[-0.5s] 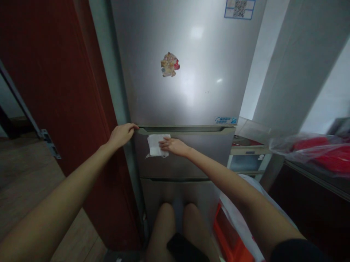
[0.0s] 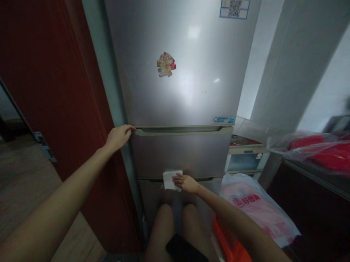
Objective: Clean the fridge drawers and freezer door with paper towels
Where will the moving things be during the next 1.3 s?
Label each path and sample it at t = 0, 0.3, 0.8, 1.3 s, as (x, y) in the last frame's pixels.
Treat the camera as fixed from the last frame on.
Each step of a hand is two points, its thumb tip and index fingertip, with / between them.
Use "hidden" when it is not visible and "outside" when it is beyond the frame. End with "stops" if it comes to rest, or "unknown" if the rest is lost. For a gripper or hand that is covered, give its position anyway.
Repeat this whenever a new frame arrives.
white paper towel: (172, 180) (176, 147) (190, 171) (199, 180)
right hand: (176, 186)/(174, 186) (184, 157)/(176, 155) (195, 179)/(188, 177) (207, 189)/(198, 185)

